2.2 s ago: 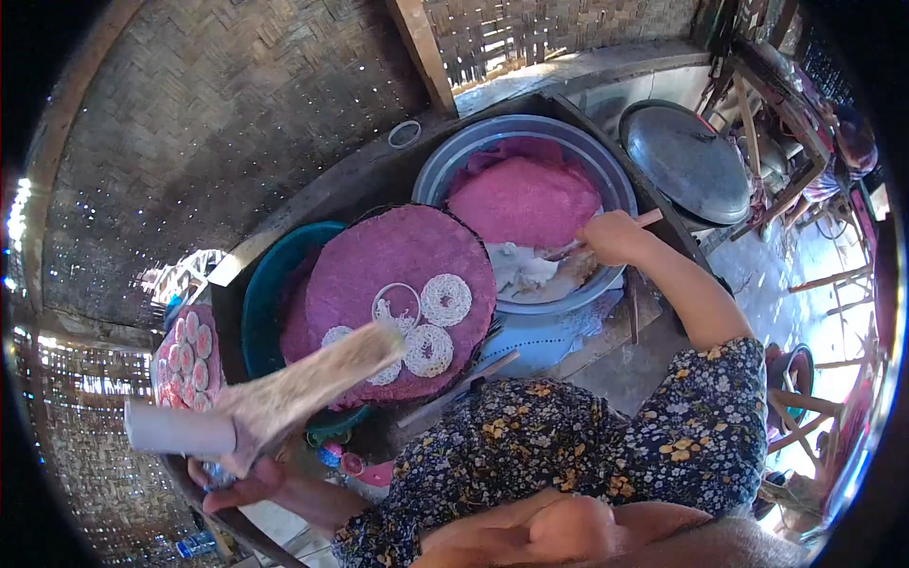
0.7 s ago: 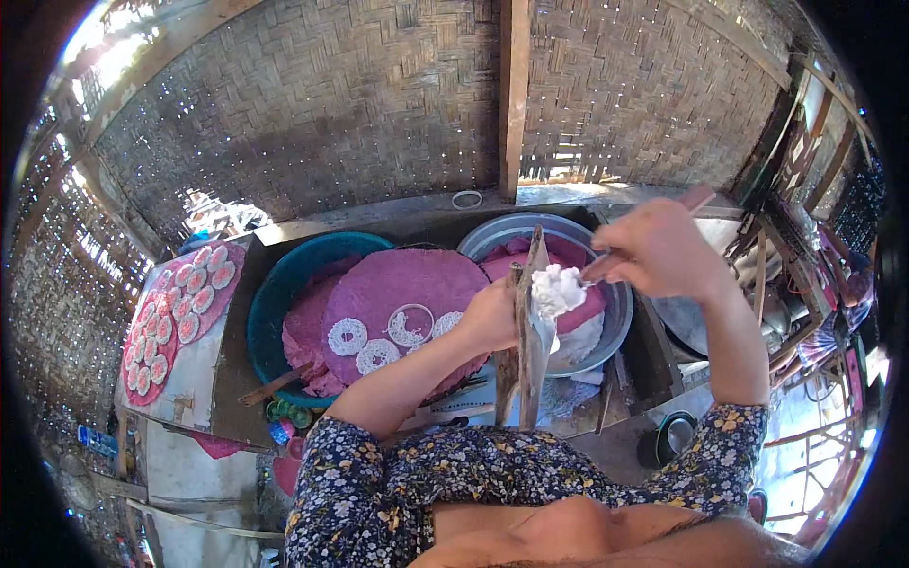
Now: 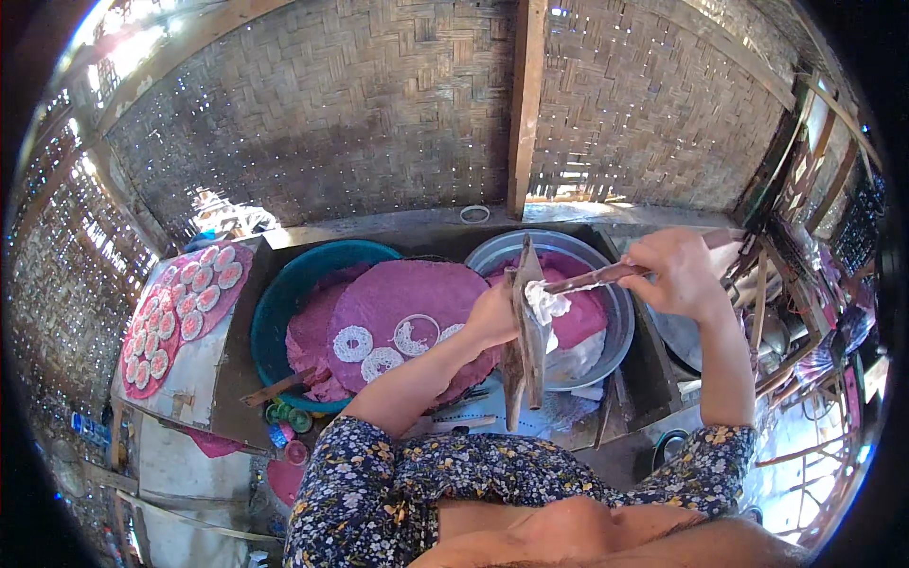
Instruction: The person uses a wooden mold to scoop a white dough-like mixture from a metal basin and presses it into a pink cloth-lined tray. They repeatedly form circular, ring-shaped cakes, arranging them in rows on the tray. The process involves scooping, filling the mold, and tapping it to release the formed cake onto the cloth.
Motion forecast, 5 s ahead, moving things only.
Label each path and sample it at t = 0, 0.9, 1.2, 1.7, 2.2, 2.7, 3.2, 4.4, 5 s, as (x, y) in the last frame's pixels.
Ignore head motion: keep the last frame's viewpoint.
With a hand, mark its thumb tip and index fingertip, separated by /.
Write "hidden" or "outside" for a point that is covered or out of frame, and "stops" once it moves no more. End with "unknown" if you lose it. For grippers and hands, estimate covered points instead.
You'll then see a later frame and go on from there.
wooden press mold with metal barrel: (528, 315) (508, 301) (537, 319) (494, 290) (520, 313) (520, 288) (511, 289) (365, 281) (388, 318)
wooden plunger with white piston: (513, 372) (518, 365) (510, 374) (513, 360) (524, 368) (541, 357) (535, 351) (465, 341) (397, 304)
wooden-handled spatula: (618, 271) (594, 278) (595, 280) (593, 275) (609, 263) (561, 294) (577, 306) (587, 377) (587, 377)
left hand: (537, 317)/(534, 297) (526, 301)/(530, 287) (542, 322)/(537, 298) (507, 270)/(524, 273) (540, 314)/(536, 294) (530, 288)/(532, 272) (504, 275)/(509, 266) (403, 309)/(398, 260) (405, 359)/(408, 304)
right hand: (628, 284)/(638, 268) (623, 288)/(635, 270) (581, 304)/(594, 286) (619, 283)/(632, 262) (573, 299)/(578, 282) (562, 308)/(568, 301) (569, 309)/(585, 302) (519, 326)/(446, 325) (411, 375)/(383, 308)

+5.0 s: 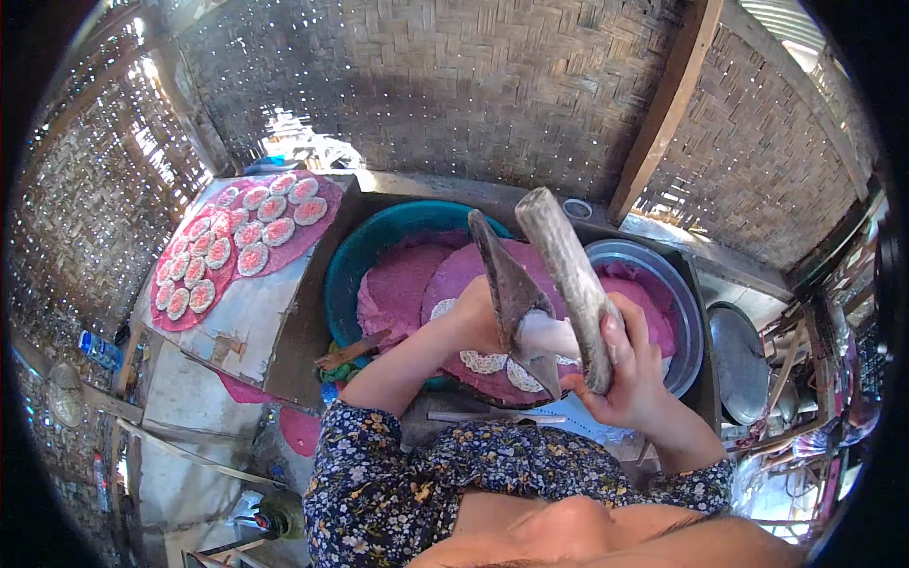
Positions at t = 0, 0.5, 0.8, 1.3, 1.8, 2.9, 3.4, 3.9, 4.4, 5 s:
wooden press mold with metal barrel: (517, 307) (541, 283) (552, 340) (525, 303) (537, 297) (460, 307) (365, 311) (367, 312) stops
wooden plunger with white piston: (585, 312) (591, 270) (633, 275) (551, 276) (557, 275) (436, 289) (321, 315) stops
left hand: (526, 352)/(542, 297) (545, 303)/(554, 254) (514, 254)/(558, 142) (445, 213)/(481, 211) (458, 214)/(484, 218) (475, 276)/(469, 264) (402, 298)/(388, 292) (404, 297)/(391, 295) (408, 301)/(394, 294) (406, 305)/(392, 296)
right hand: (565, 381)/(592, 320) (611, 363)/(584, 312) (650, 342)/(601, 337) (601, 313)/(574, 329) (597, 310)/(583, 314) (540, 306)/(540, 295) (551, 320)/(559, 321) (552, 316)/(557, 317) (551, 323)/(559, 322) (540, 305)/(545, 302)

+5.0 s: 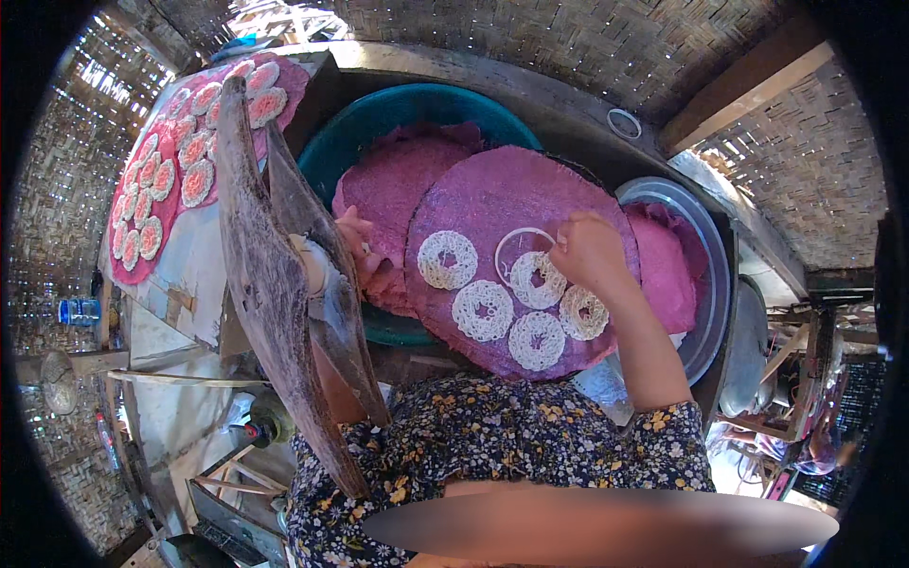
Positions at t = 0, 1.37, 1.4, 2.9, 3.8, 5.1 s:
wooden press mold with metal barrel: (327, 275) (325, 272) (325, 272) (315, 282) (413, 221) (504, 196)
wooden plunger with white piston: (267, 284) (266, 280) (267, 279) (258, 294) (474, 200) (526, 175)
white shaping ring: (527, 258) (544, 273) (545, 273) (500, 225) hidden (499, 233)
left hand: (380, 254)/(361, 240) (374, 251)/(359, 234) (374, 251)/(360, 234) (373, 260)/(352, 224) (432, 212)/(400, 165) (386, 80)/(429, 90)
right hand: (564, 249)/(570, 243) (583, 267)/(586, 261) (584, 266)/(587, 260) (533, 218)/(543, 220) (534, 285)/(498, 270) (578, 200)/(569, 232)

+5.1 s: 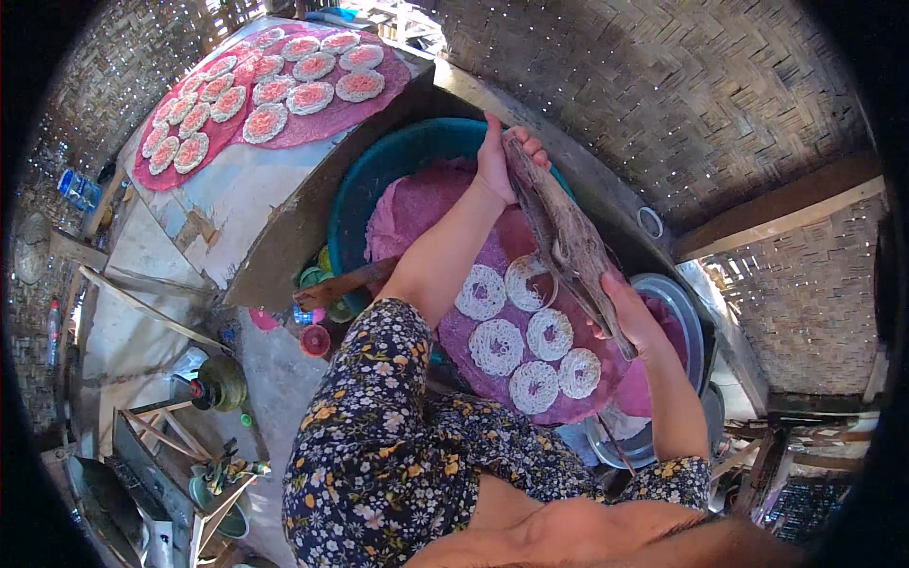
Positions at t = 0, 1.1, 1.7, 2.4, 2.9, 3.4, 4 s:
wooden press mold with metal barrel: (547, 253) (466, 239) (360, 285) (325, 296) (331, 290) (340, 288) (345, 320)
wooden plunger with white piston: (571, 241) (483, 219) (335, 268) (298, 269) (300, 260) (308, 263) (315, 286)
white shaping ring: (531, 283) (531, 283) (526, 278) (598, 298) (590, 313) (587, 328) (587, 328)
left hand: (482, 114)/(517, 139) (486, 223)/(491, 196) (371, 255)/(381, 231) (358, 252)/(346, 234) (358, 250)/(349, 237) (365, 255)/(359, 231) (369, 262)/(377, 253)
right hand: (606, 275)/(587, 300) (568, 260)/(548, 261) (555, 281)/(560, 280) (621, 311)/(623, 310) (620, 330)/(625, 331) (596, 379)/(599, 373) (503, 427)/(492, 424)

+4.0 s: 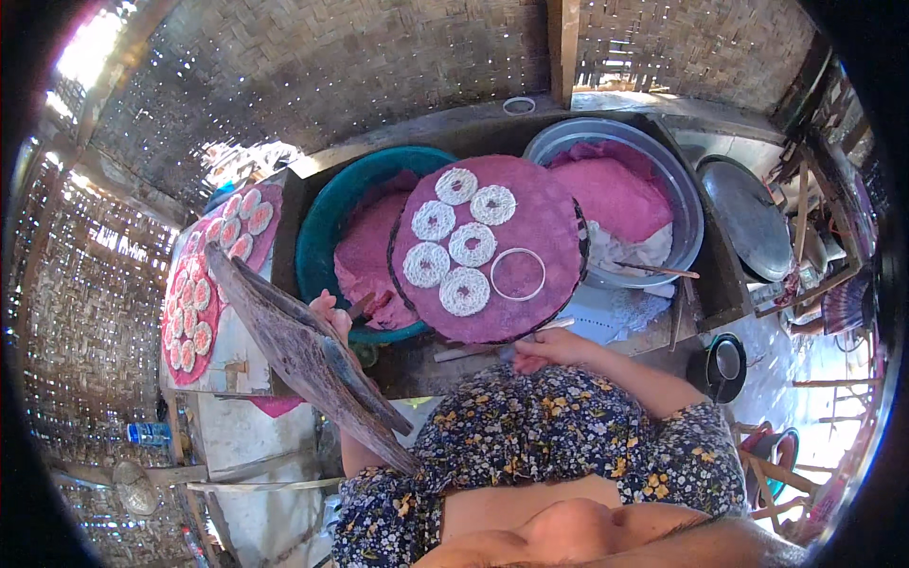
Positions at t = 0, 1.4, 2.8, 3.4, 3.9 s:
wooden press mold with metal barrel: (335, 355) (365, 321) (519, 244) (513, 227) (518, 212)
wooden plunger with white piston: (301, 348) (333, 310) (531, 230) (519, 215) (528, 196)
left hand: (319, 310)/(320, 302) (362, 285)/(344, 267) (403, 181)/(446, 162) (396, 158)/(438, 141) (498, 198)/(516, 201)
right hand: (521, 347)/(521, 353) (539, 225)/(546, 211) (575, 234)/(587, 273) (564, 243)/(579, 253) (572, 232)/(576, 252)

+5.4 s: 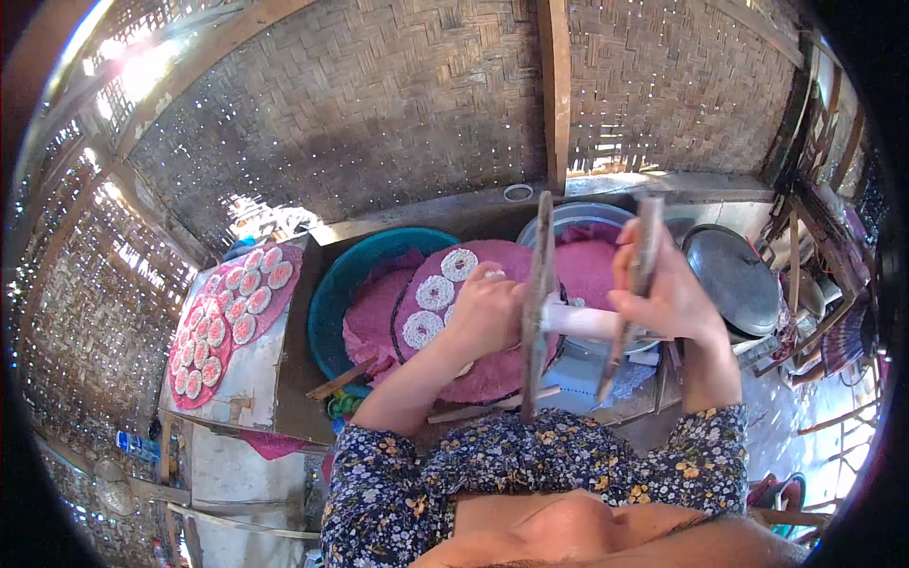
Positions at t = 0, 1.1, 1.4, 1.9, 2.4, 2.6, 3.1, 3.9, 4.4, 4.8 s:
wooden press mold with metal barrel: (537, 307) (283, 328) (252, 368) (258, 383) (507, 308) (569, 306) (575, 290) (572, 291) (544, 281) (572, 291)
wooden plunger with white piston: (625, 310) (377, 295) (343, 347) (387, 375) (549, 347) (574, 356) (579, 351) (569, 352) (568, 342) (577, 353)
wooden-handled spatula: hidden (653, 334) (664, 336) (660, 347) (686, 277) (680, 262) (665, 251) (649, 257) (652, 247) (653, 236)
left hand: (517, 313)/(517, 292) (269, 343)/(285, 316) (225, 391)/(242, 343) (242, 398)/(249, 338) (530, 315)/(521, 284) (588, 314)/(584, 271) (594, 287)/(591, 263) (583, 286)/(585, 266) (565, 273)/(572, 252) (590, 284)/(587, 269)
right hand: (622, 289)/(630, 233) (655, 339)/(658, 337) (674, 340)/(674, 337) (664, 351)/(663, 347) (703, 291)/(700, 281) (699, 277)/(683, 262) (631, 285)/(634, 278) (654, 273)/(659, 259) (674, 258)/(690, 241) (627, 275)/(633, 256)

